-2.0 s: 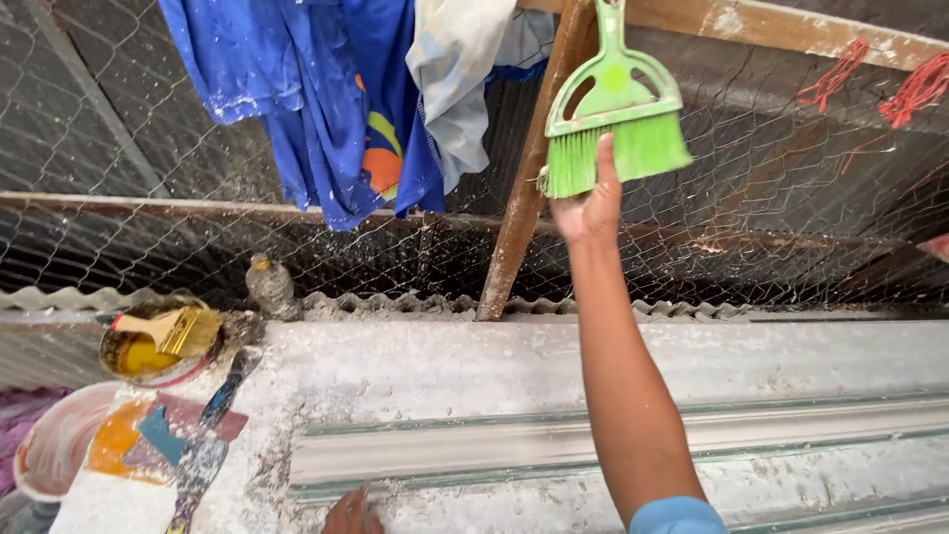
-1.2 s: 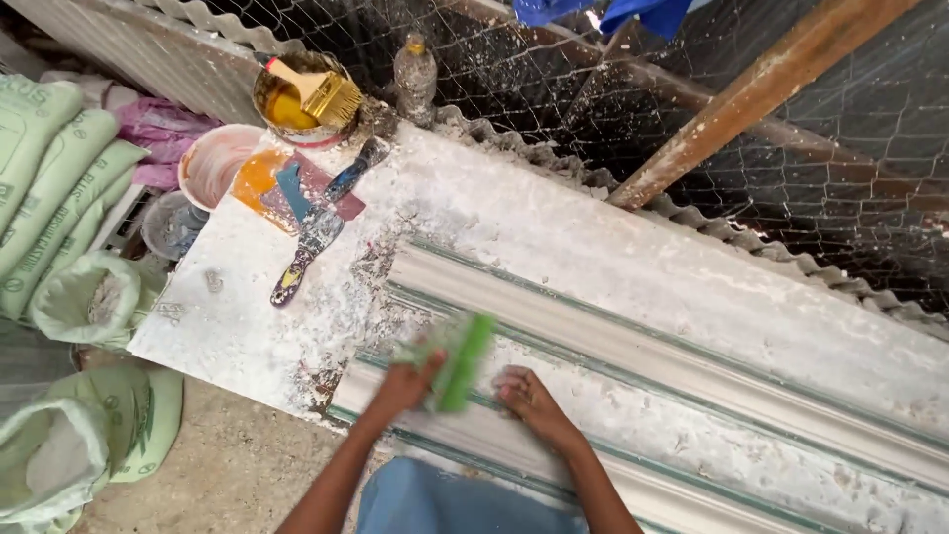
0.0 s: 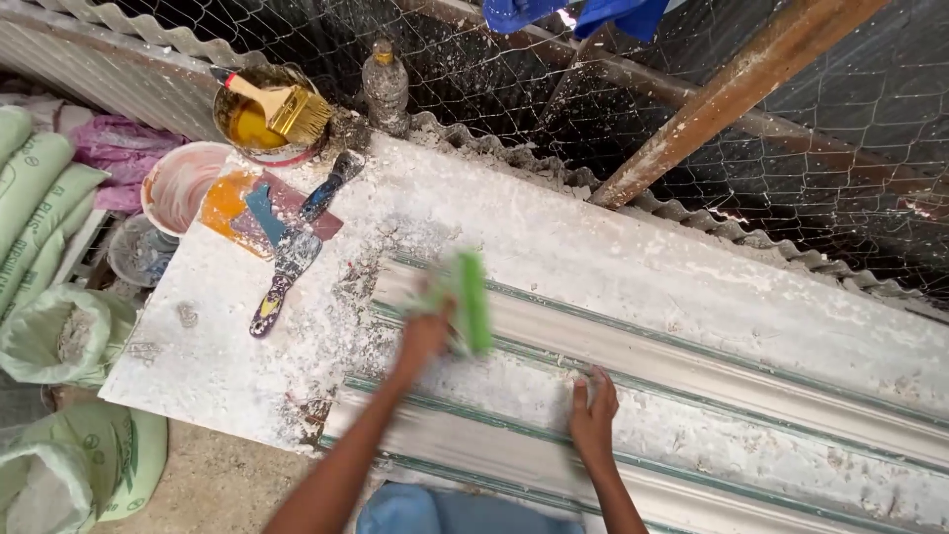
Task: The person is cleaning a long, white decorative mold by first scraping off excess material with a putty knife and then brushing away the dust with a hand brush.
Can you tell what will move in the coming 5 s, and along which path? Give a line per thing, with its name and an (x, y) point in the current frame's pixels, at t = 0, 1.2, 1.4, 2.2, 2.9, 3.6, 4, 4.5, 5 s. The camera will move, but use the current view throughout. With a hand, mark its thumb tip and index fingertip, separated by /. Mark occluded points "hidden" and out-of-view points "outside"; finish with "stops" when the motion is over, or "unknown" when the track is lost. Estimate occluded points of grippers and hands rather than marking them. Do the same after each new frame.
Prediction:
green hand brush: (461, 301) (426, 165) (472, 203) (628, 210) (448, 240) (451, 280) (499, 268) (557, 340) (616, 407)
left hand: (451, 299)/(454, 332) (437, 171)/(429, 169) (486, 216)/(482, 207) (635, 225)/(635, 212) (427, 242)/(402, 215) (466, 284)/(455, 280) (497, 261)/(463, 246) (555, 343)/(535, 314) (626, 415)/(608, 373)
right hand: (581, 383)/(586, 368) (643, 316)/(640, 304) (641, 314)/(638, 303) (639, 315)/(640, 305) (669, 341)/(671, 326) (646, 395)/(650, 380) (698, 414)/(702, 401) (678, 432)/(691, 413) (660, 416)/(664, 399)

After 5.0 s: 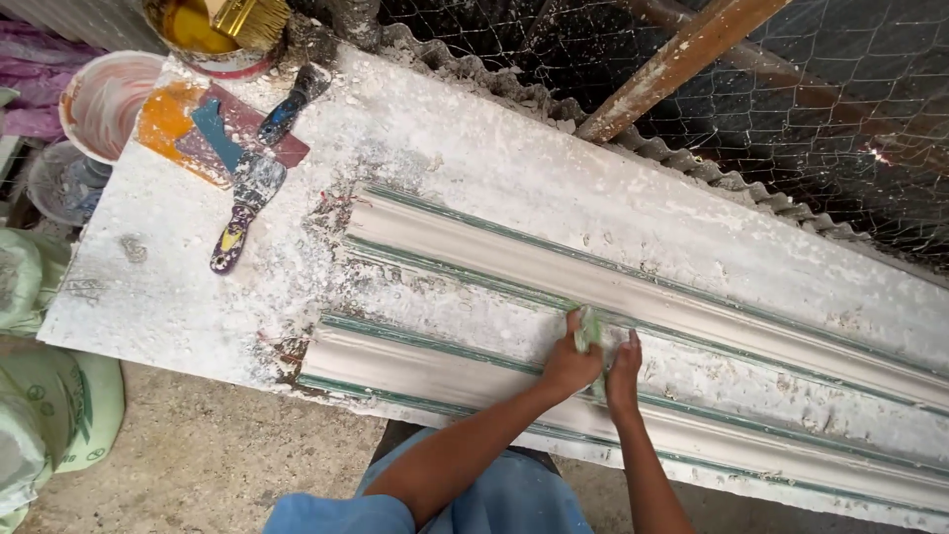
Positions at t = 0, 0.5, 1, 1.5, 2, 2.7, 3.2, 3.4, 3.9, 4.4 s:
green hand brush: (587, 335) (536, 332) (532, 323) (370, 309) (198, 407) (520, 474) (458, 435) (647, 532) (724, 532) (743, 515)
left hand: (597, 342)/(581, 303) (555, 340)/(524, 308) (545, 327)/(540, 328) (395, 318)/(386, 313) (198, 401)/(156, 389) (534, 499)/(517, 462) (481, 485)/(468, 458) (643, 525)/(651, 486) outside/(711, 499) (740, 515)/(718, 474)
right hand: (628, 343)/(631, 329) (623, 346)/(628, 328) (657, 372)/(650, 347) (683, 415)/(680, 390) (626, 434)/(635, 412) (636, 487)/(635, 478) (673, 494)/(654, 488) (695, 487)/(673, 482) (754, 483)/(712, 489) (778, 457)/(747, 448)

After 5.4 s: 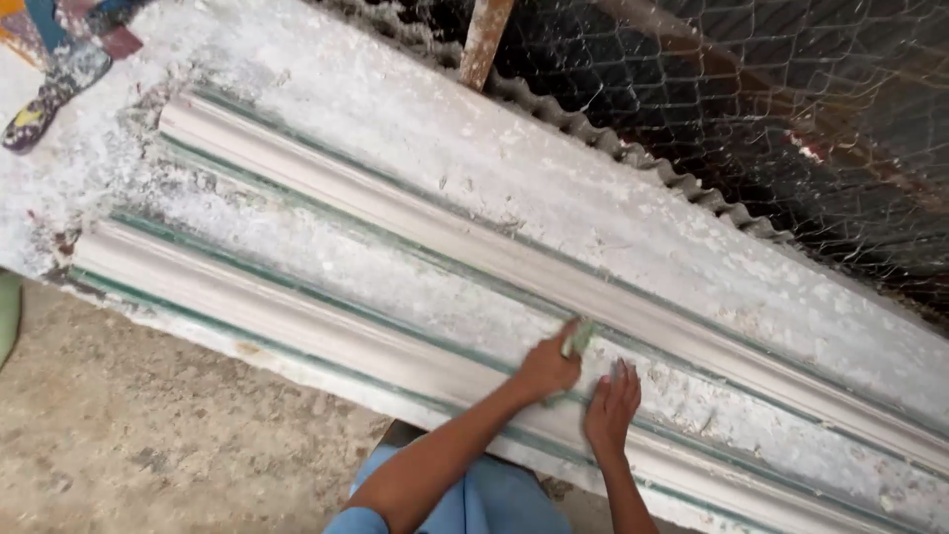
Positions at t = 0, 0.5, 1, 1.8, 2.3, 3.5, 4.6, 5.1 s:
green hand brush: (575, 341) (482, 292) (446, 210) (639, 227) (640, 213) (642, 309) (628, 362) (600, 391)
left hand: (564, 347)/(571, 311) (477, 306)/(470, 282) (446, 223)/(445, 218) (622, 237)/(634, 218) (647, 230)/(642, 220) (650, 312)/(644, 299) (621, 373)/(618, 373) (602, 394)/(599, 403)
right hand: (609, 380)/(619, 361) (619, 390)/(628, 374) (612, 389)/(622, 374) (618, 402)/(633, 386) (782, 378)/(796, 364) (787, 405)/(790, 386) (764, 455)/(765, 435) (769, 467)/(764, 449)

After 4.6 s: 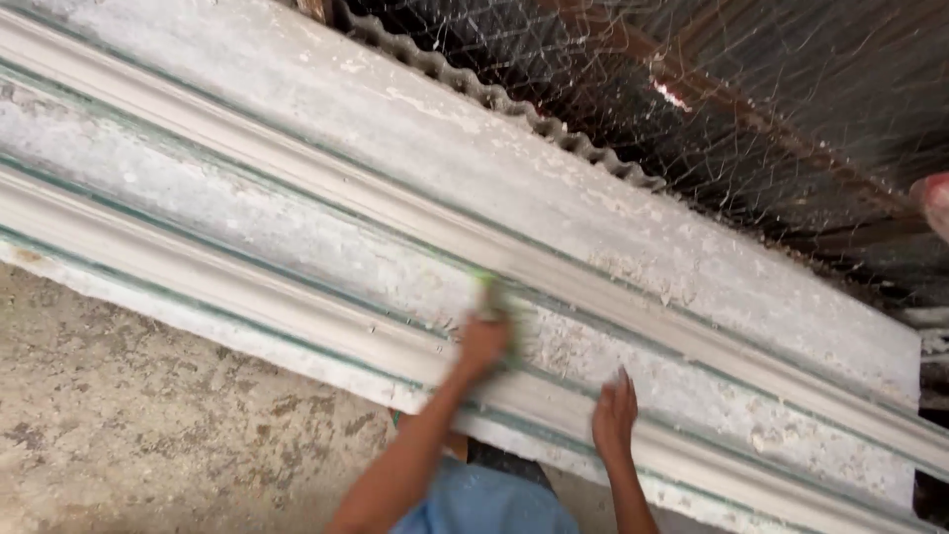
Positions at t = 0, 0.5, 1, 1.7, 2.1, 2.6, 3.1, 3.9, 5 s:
green hand brush: (495, 309) (444, 325) (429, 335) (635, 454) (418, 419) (410, 334) (435, 281) (687, 388) (604, 288)
left hand: (489, 320)/(486, 321) (443, 326)/(445, 340) (430, 332)/(426, 339) (626, 446)/(629, 405) (412, 443)/(402, 420) (428, 345)/(399, 337) (460, 294)/(448, 296) (669, 391)/(666, 367) (605, 290)/(584, 279)
right hand: (611, 388)/(621, 373) (616, 400)/(623, 390) (640, 430)/(644, 411) (678, 473)/(666, 442) (693, 519)/(683, 502) (696, 510)/(679, 500) (756, 510)/(744, 496) (776, 434)/(780, 418) (809, 362)/(811, 350)

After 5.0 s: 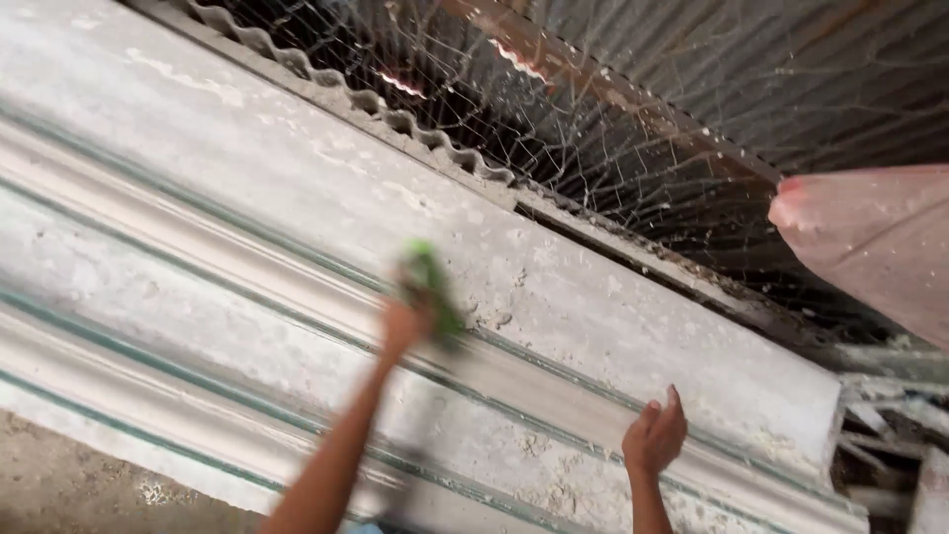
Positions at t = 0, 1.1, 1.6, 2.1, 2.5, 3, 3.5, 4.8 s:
green hand brush: (426, 292) (460, 177) (761, 356) (712, 394) (749, 357) (842, 430) (856, 477) (512, 435)
left hand: (421, 295)/(407, 279) (477, 209)/(470, 201) (747, 370)/(753, 342) (724, 439)/(712, 408) (748, 388)/(740, 363) (852, 437)/(836, 399) (867, 506)/(839, 444) (503, 441)/(513, 436)
right hand: (656, 403)/(671, 387) (652, 400)/(669, 385) (705, 469)/(721, 450) (873, 493)/(868, 475) (880, 495)/(872, 479) (877, 499)/(863, 481) (869, 493)/(858, 481) unknown

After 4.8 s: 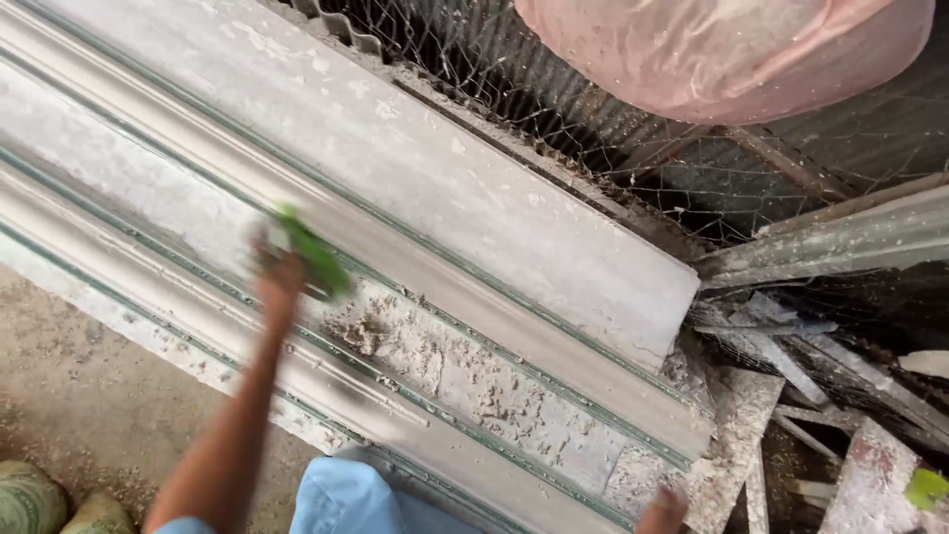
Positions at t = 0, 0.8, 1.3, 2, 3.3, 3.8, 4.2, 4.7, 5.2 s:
green hand brush: (301, 254) (493, 381) (311, 307) (430, 410) outside outside outside (347, 403) (350, 315)
left hand: (286, 254)/(303, 257) (484, 363)/(492, 353) (316, 309)/(297, 278) (417, 386)/(414, 386) outside/(447, 507) outside outside (345, 402)/(321, 387) (343, 339)/(343, 327)

